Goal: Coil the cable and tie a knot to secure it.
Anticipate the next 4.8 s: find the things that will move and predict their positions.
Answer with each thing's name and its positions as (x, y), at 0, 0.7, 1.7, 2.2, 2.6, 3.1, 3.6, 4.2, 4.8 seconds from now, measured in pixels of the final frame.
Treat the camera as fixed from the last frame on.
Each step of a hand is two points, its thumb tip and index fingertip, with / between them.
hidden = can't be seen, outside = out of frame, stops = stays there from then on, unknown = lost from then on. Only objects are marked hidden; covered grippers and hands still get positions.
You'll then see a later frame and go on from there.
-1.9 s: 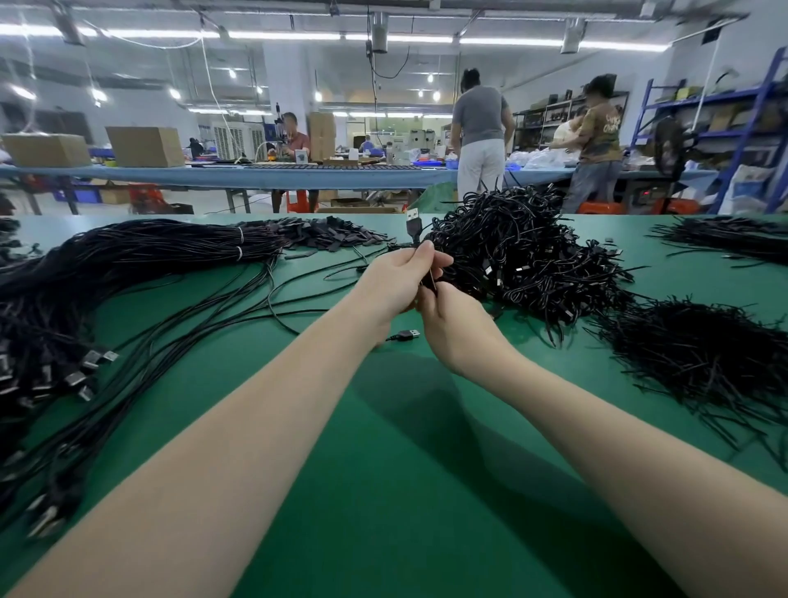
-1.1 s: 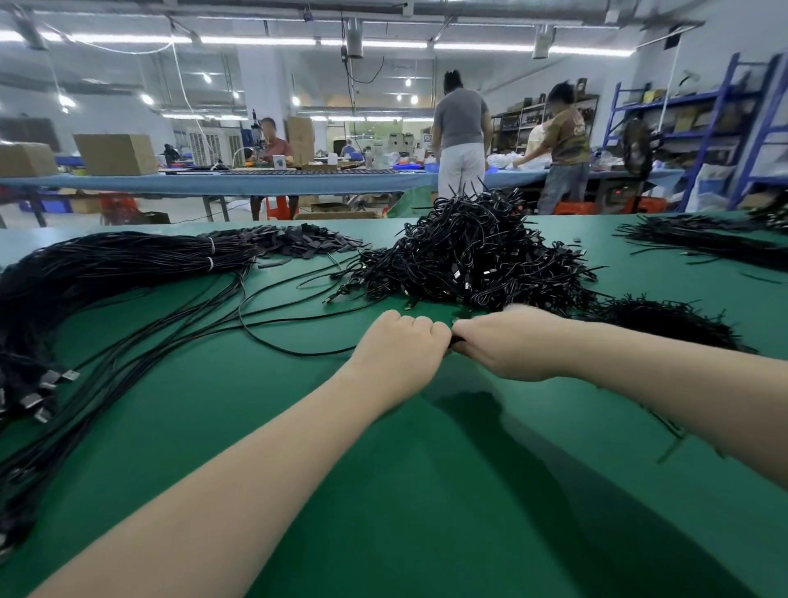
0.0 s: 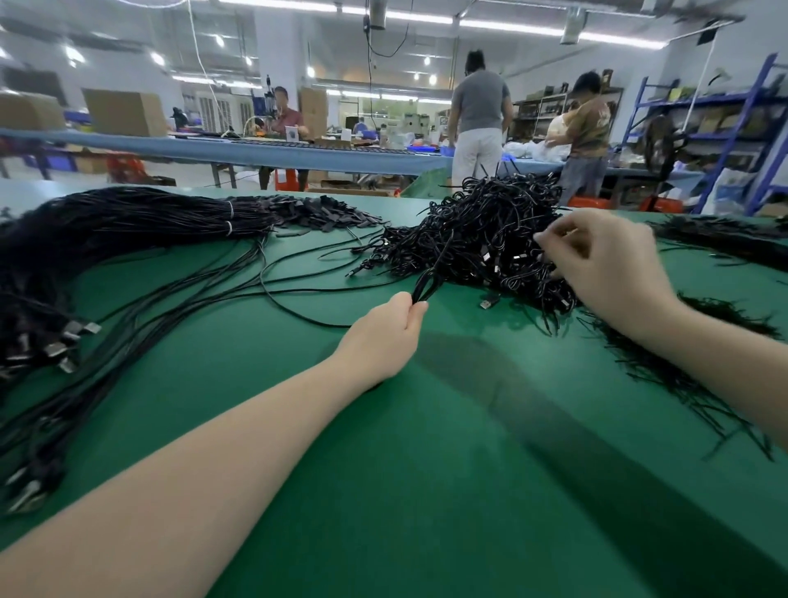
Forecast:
black USB cable: (424, 290) (463, 319) (439, 283) (438, 318) (438, 312) (444, 310) (439, 292) (440, 313) (442, 285)
black twist tie: (537, 240) (452, 309) (439, 299) (445, 301) stops
left hand: (422, 298)/(404, 325) (448, 320)/(428, 308) (432, 289)/(436, 298) (438, 281)/(438, 337) (432, 284)/(462, 291) (430, 315)/(450, 284) (442, 297)/(449, 297) (423, 301)/(449, 286) (443, 298)/(445, 296)
right hand: (537, 233)/(540, 239) (440, 294)/(452, 296) (435, 301)/(432, 305) (453, 304)/(448, 313) (453, 306)/(453, 314) (463, 302)/(458, 298) (444, 300)/(446, 307) (463, 300)/(459, 301) (462, 301)/(458, 301)

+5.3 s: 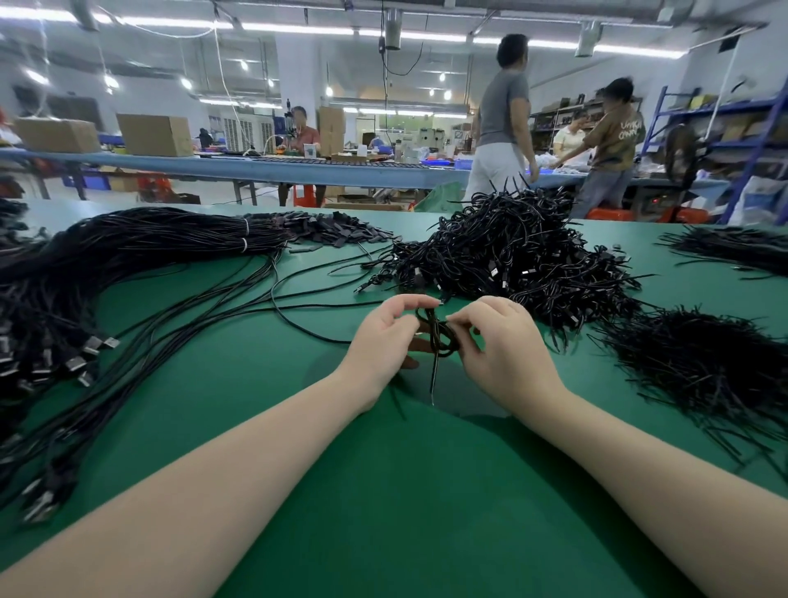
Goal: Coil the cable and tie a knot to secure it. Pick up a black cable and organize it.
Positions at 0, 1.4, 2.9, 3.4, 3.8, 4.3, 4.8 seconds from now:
black USB cable: (438, 334) (512, 165) hidden hidden hidden hidden hidden
black USB cable: hidden hidden (133, 307) (383, 322) (443, 296) (459, 280) (407, 280)
left hand: (416, 325)/(442, 303) (416, 299)/(436, 343) (157, 254)/(149, 285) (448, 289)/(468, 300) (429, 297)/(440, 277) (456, 251)/(482, 261) (421, 203)/(453, 242)
right hand: (458, 327)/(458, 325) (539, 174)/(547, 147) (433, 339)/(428, 336) (449, 304)/(473, 243) (446, 299)/(441, 290) (451, 281)/(432, 287) (406, 310)/(386, 315)

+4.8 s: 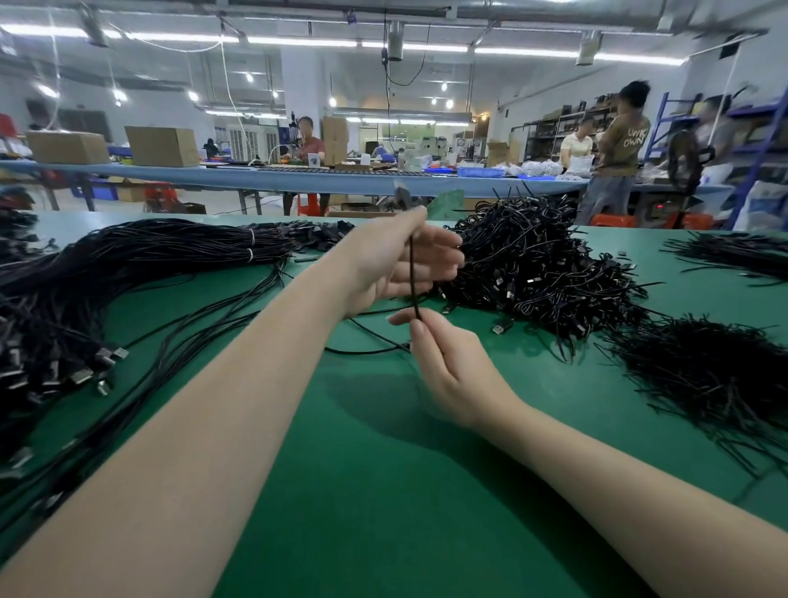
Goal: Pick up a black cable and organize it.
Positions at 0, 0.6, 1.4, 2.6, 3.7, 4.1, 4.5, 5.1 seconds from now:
black USB cable: (414, 290) (418, 250) (389, 204) (432, 298) (443, 317) (461, 330) (483, 357) (439, 322)
left hand: (427, 213)/(459, 253) (407, 210)/(425, 250) (384, 130)/(431, 148) (446, 252)/(454, 271) (444, 281)/(471, 308) (435, 328)/(457, 305) (444, 351)/(443, 360) (429, 331)/(413, 355)
right hand: (413, 320)/(392, 325) (428, 257)/(412, 277) (419, 286)/(414, 318) (439, 294)/(435, 304) (443, 332)/(449, 341) (456, 335)/(472, 356) (481, 364)/(505, 379) (669, 354)/(696, 349)

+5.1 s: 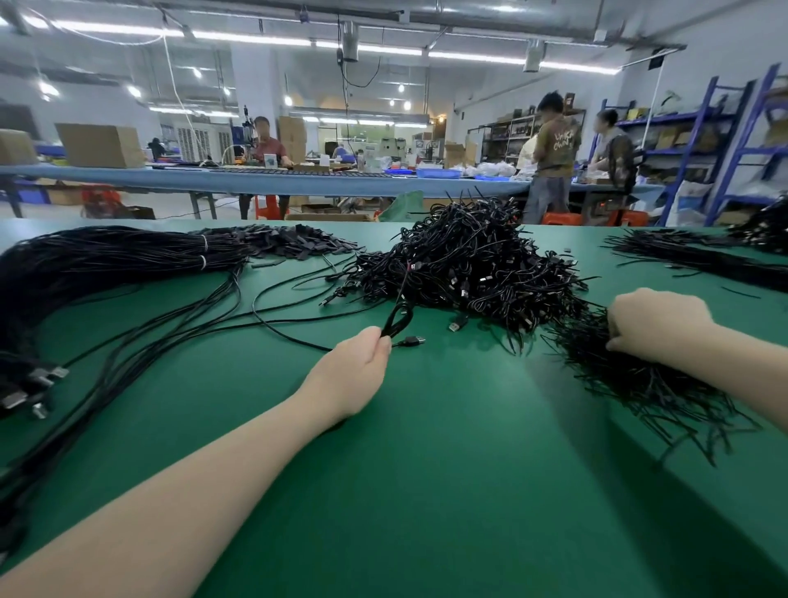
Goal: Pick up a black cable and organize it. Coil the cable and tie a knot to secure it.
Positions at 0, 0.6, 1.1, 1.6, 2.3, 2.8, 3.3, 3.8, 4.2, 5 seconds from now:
black USB cable: (395, 323) (394, 320) (390, 315) (391, 318) (402, 331) (421, 347) (386, 296) (385, 304) (387, 305) (383, 342)
black twist tie: hidden hidden hidden (582, 305) (380, 336) (408, 339) (389, 314) (385, 323) (387, 322) (392, 323)
left hand: (386, 332)/(372, 356) (383, 329)/(370, 358) (383, 326)/(372, 356) (384, 329)/(372, 359) (385, 349)/(388, 346) (413, 349)/(396, 351) (384, 312)/(384, 331) (379, 316)/(378, 317) (380, 316)/(383, 321) (371, 313)/(399, 310)
right hand: (603, 342)/(625, 337) (617, 337)/(628, 335) (632, 325)/(624, 330) (583, 300)/(585, 305) (388, 340)/(385, 339) (402, 327)/(408, 330) (389, 320)/(396, 315) (383, 327)/(383, 328) (388, 325)/(387, 332) (402, 328)/(400, 334)

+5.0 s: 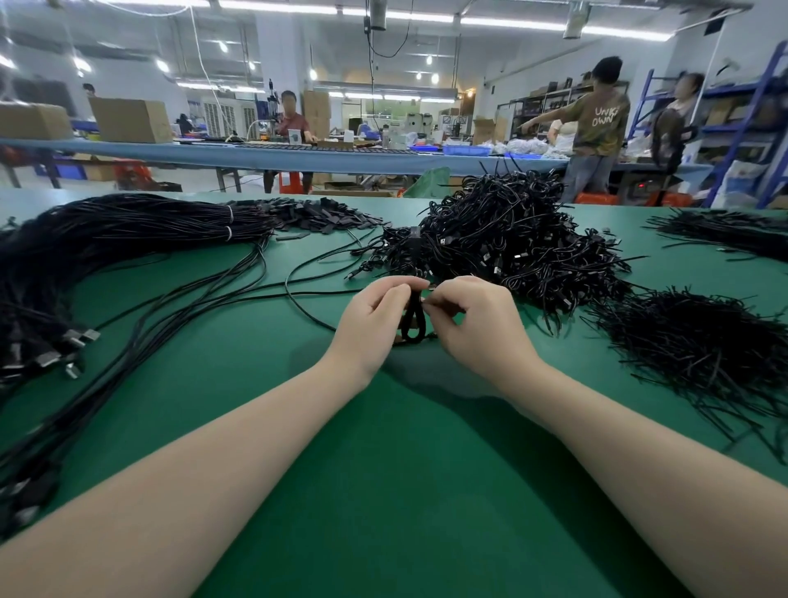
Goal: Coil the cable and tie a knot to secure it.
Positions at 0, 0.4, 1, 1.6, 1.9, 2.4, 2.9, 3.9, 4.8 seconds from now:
black USB cable: (412, 317) (425, 315) (422, 293) (424, 303) (405, 300) (420, 278) (427, 301) (384, 315) hidden
black twist tie: (422, 297) (430, 294) (423, 278) (427, 280) (410, 293) (427, 292) (429, 281) (397, 300) hidden
left hand: (401, 286)/(432, 283) (409, 316)/(428, 282) (411, 264)/(393, 245) (421, 269)/(397, 263) (403, 275)/(390, 267) (423, 294)/(425, 291) (399, 309)/(424, 280) (406, 294)/(408, 323) (370, 313)/(379, 306)
right hand: (433, 303)/(430, 310) (440, 297)/(436, 300) (443, 288)/(433, 279) (443, 281)/(433, 282) (428, 295)/(417, 290) (437, 288)/(428, 289) (442, 284)/(436, 283) (426, 284)/(412, 290) (373, 361)/(402, 356)

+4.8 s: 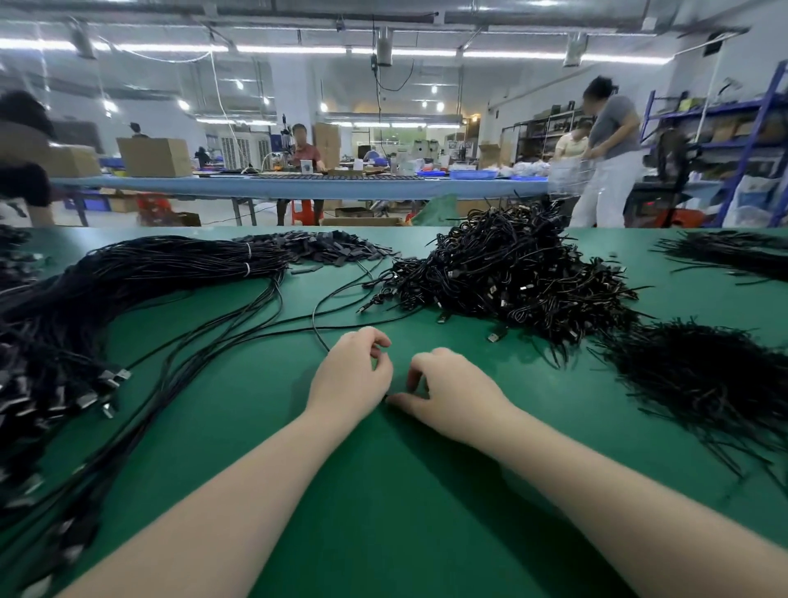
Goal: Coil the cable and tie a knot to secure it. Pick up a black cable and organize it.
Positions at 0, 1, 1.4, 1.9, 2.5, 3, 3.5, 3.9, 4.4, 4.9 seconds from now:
black USB cable: (316, 327) (406, 342) (363, 327) (356, 354) (351, 341) (347, 269) (374, 284) (395, 338) (405, 353) (417, 347)
left hand: (382, 351)/(390, 343) (389, 283)/(416, 322) (323, 246)/(356, 288) (394, 319)/(391, 385) (408, 310)/(407, 381) (362, 201)/(384, 234) (369, 224)/(409, 243) (411, 287)/(420, 305) (425, 301)/(449, 328) (424, 300)/(443, 327)
right hand: (385, 398)/(412, 392) (407, 335)/(395, 328) (384, 362)/(370, 379) (388, 351)/(382, 370) (419, 319)/(417, 342) (403, 347)/(393, 370) (384, 333)/(377, 364) (399, 337)/(400, 355) (410, 329)/(392, 357) (395, 344)/(401, 369)

